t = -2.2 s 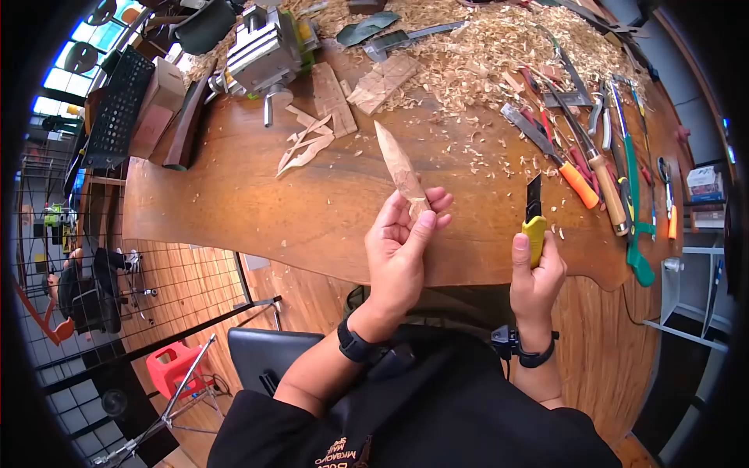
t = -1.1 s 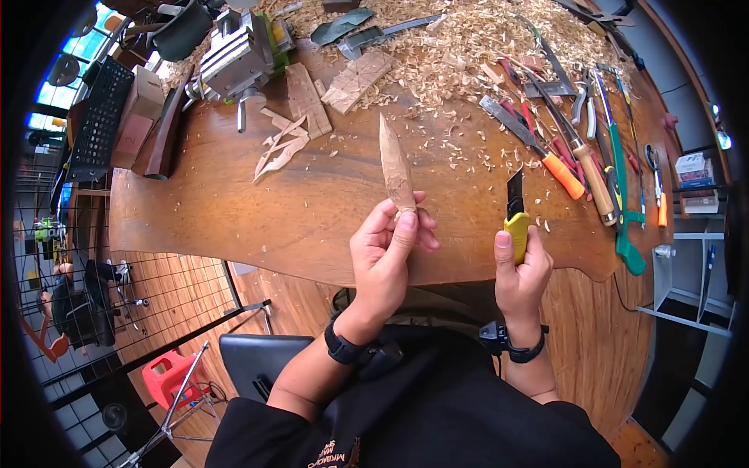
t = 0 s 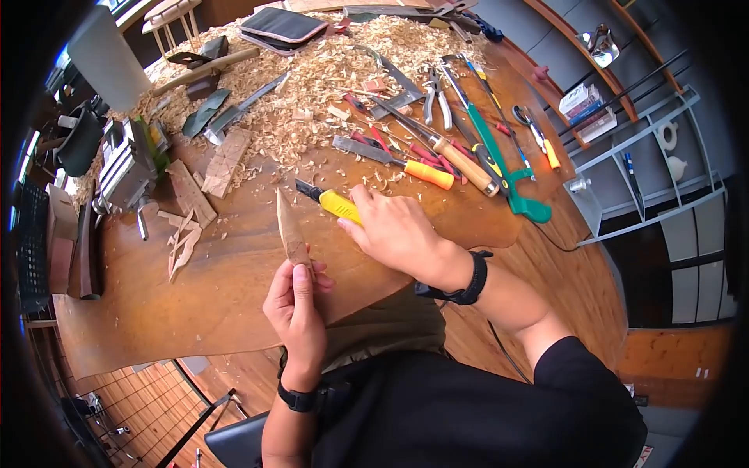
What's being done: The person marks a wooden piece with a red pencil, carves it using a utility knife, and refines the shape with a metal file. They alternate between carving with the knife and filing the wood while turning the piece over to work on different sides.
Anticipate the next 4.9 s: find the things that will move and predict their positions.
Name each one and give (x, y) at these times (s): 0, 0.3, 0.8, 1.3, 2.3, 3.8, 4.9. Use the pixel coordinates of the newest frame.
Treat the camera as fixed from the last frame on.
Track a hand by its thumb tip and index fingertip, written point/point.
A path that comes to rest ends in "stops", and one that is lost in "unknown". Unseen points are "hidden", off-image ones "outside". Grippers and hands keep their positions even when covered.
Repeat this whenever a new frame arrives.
pointed carved wooden piece: (293, 238) (295, 236) (301, 231) (303, 233) (331, 277) stops
red pencil: (380, 138) (380, 138) (382, 140) (378, 141) (364, 251) (354, 264) (355, 265)
left hand: (298, 267)/(304, 246) (299, 268)/(306, 246) (306, 265)/(312, 246) (310, 265)/(318, 254) (355, 298)/(307, 269) (341, 309)/(341, 298) (340, 309)/(341, 297)
right hand: (342, 223)/(360, 200) (345, 222)/(363, 204) (381, 129)/(392, 131) (373, 132)/(379, 134) (341, 254)/(342, 243) (326, 262)/(330, 257) (324, 263)/(332, 259)

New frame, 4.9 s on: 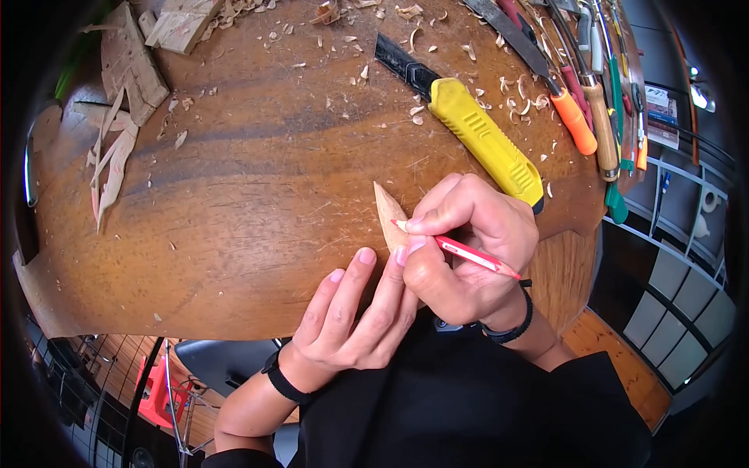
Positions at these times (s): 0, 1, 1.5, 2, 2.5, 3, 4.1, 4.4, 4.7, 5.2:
red pencil: (461, 249) (458, 249) (461, 246) (464, 245) (467, 247) (480, 250) (466, 257) (469, 252) (467, 252) (473, 257)
left hand: (399, 295)/(402, 271) (406, 290)/(403, 273) (421, 289)/(406, 270) (422, 288)/(413, 265) (423, 286)/(414, 262) (435, 288)/(413, 260) (412, 289)/(411, 268) (416, 287)/(414, 267) (433, 287)/(409, 269) (431, 288)/(411, 267)
right hand: (408, 235)/(428, 233) (412, 233)/(423, 231) (415, 231)/(428, 226) (420, 227)/(435, 225) (419, 229)/(438, 227) (426, 238)/(448, 236) (417, 242)/(438, 244) (419, 239)/(439, 240) (420, 243)/(439, 244) (416, 243)/(445, 241)

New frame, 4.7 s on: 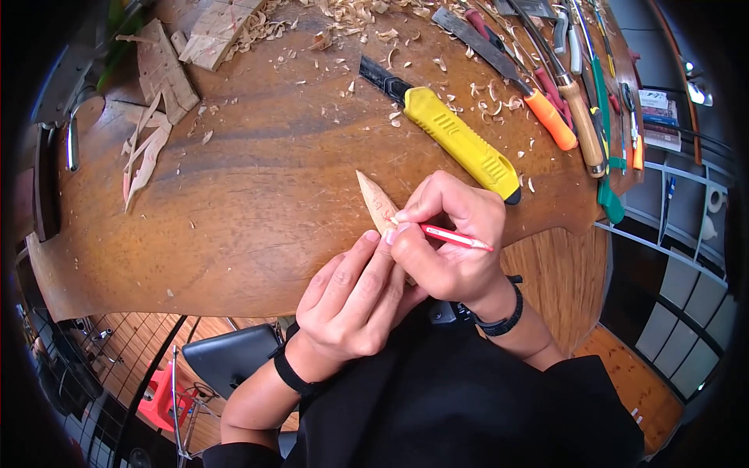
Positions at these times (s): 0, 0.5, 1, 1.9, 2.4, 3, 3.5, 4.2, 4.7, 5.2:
pointed carved wooden piece: (386, 220) (387, 219) (388, 219) (386, 218) (386, 218) (388, 218) (389, 218) (376, 225) (365, 242) (364, 230)
red pencil: (442, 233) (447, 236) (448, 232) (447, 233) (447, 239) (450, 238) (452, 236) (483, 214) (476, 214) (472, 216)
left hand: (417, 270)/(394, 252) (415, 272)/(396, 251) (415, 272)/(397, 249) (412, 272)/(395, 250) (412, 273)/(393, 257) (413, 272)/(395, 257) (407, 273)/(395, 252) (402, 276)/(388, 251) (406, 267)/(371, 291) (379, 278)/(358, 304)
right hand: (400, 225)/(417, 226) (396, 224)/(421, 223) (397, 217)/(425, 222) (394, 223)/(421, 222) (395, 230)/(422, 230) (393, 228)/(425, 229) (399, 220)/(425, 226) (447, 201)/(450, 198) (442, 206)/(440, 202) (435, 207)/(432, 202)

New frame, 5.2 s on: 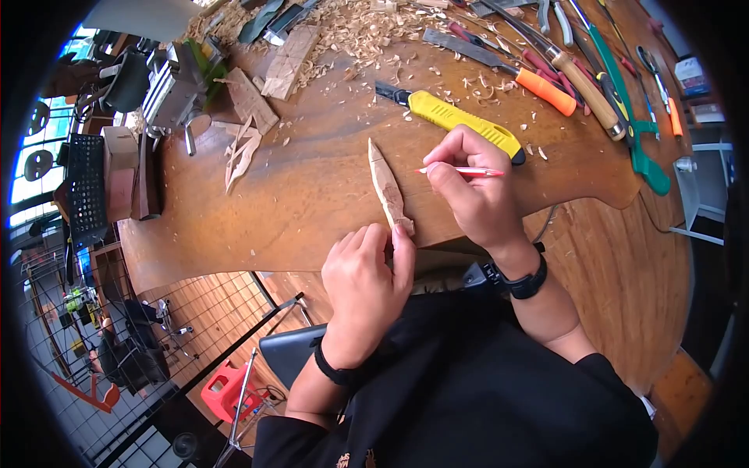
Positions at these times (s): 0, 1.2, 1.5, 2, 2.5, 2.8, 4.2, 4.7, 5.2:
red pencil: (463, 171) (402, 174) (400, 177) (401, 174) (405, 177) (410, 173) (406, 182) stops
left hand: (403, 231)/(387, 253) (419, 234)/(394, 213) (418, 233)/(394, 216) (419, 238)/(393, 210) (420, 237)/(392, 211) (422, 237)/(395, 212) (421, 237)/(396, 215) stops
right hand: (428, 164)/(430, 164) (384, 182)/(388, 178) (378, 182)/(391, 180) (385, 180)/(394, 179) (387, 184)/(395, 181) (387, 176)/(399, 175) (384, 187)/(396, 184) stops

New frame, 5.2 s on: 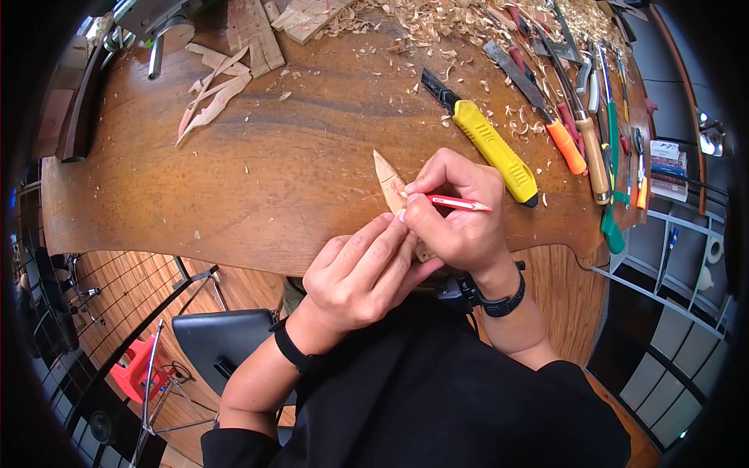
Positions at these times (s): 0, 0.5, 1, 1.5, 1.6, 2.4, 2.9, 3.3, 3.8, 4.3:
pointed carved wooden piece: (396, 200) (396, 199) (396, 201) (399, 197) (398, 197) (399, 197) (398, 195) (388, 180) (383, 173) (382, 173)
yellow utility knife: (485, 137) (485, 137) (485, 137) (485, 137) (485, 137) (485, 137) (485, 137) (485, 137) (484, 143) (495, 153)
red pencil: (447, 201) (447, 201) (449, 205) (458, 209) (453, 208) (454, 208) (536, 155) (509, 92) (505, 85) (505, 85)
left hand: (427, 253)/(407, 232) (424, 255)/(409, 231) (423, 256)/(409, 230) (422, 249)/(411, 231) (420, 250)/(410, 233) (421, 251)/(412, 232) (418, 247)/(411, 229) (402, 241)/(404, 227) (387, 216)/(360, 202) (371, 206)/(352, 207)
right hand: (412, 197)/(421, 196) (414, 196)/(425, 197) (409, 201)/(428, 201) (416, 204)/(434, 206) (412, 203)/(430, 204) (418, 202)/(431, 205) (515, 140)/(514, 133) (529, 113)/(537, 93) (502, 180)/(524, 156) (515, 188)/(538, 165)

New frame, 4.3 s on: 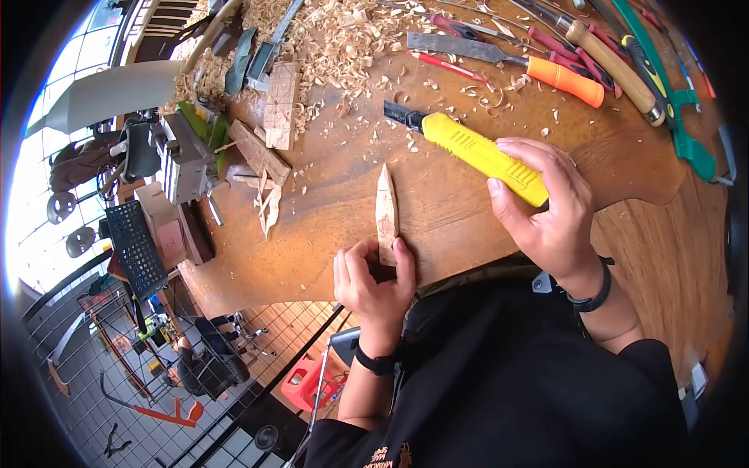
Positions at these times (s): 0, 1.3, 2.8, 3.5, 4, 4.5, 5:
pointed carved wooden piece: (386, 214) (382, 231) stops
yellow utility knife: (470, 149) (470, 65) (449, 230) (447, 233) (442, 231) (438, 228) (446, 231)
left hand: (394, 239)/(375, 248) (392, 251)/(367, 236) (397, 244)/(379, 227) stops
right hand: (500, 179)/(505, 146) (478, 140)/(479, 117) (455, 258)/(458, 217) (455, 260)/(453, 217) (451, 260)/(449, 218) (453, 255)/(443, 212) (460, 258)/(453, 215)

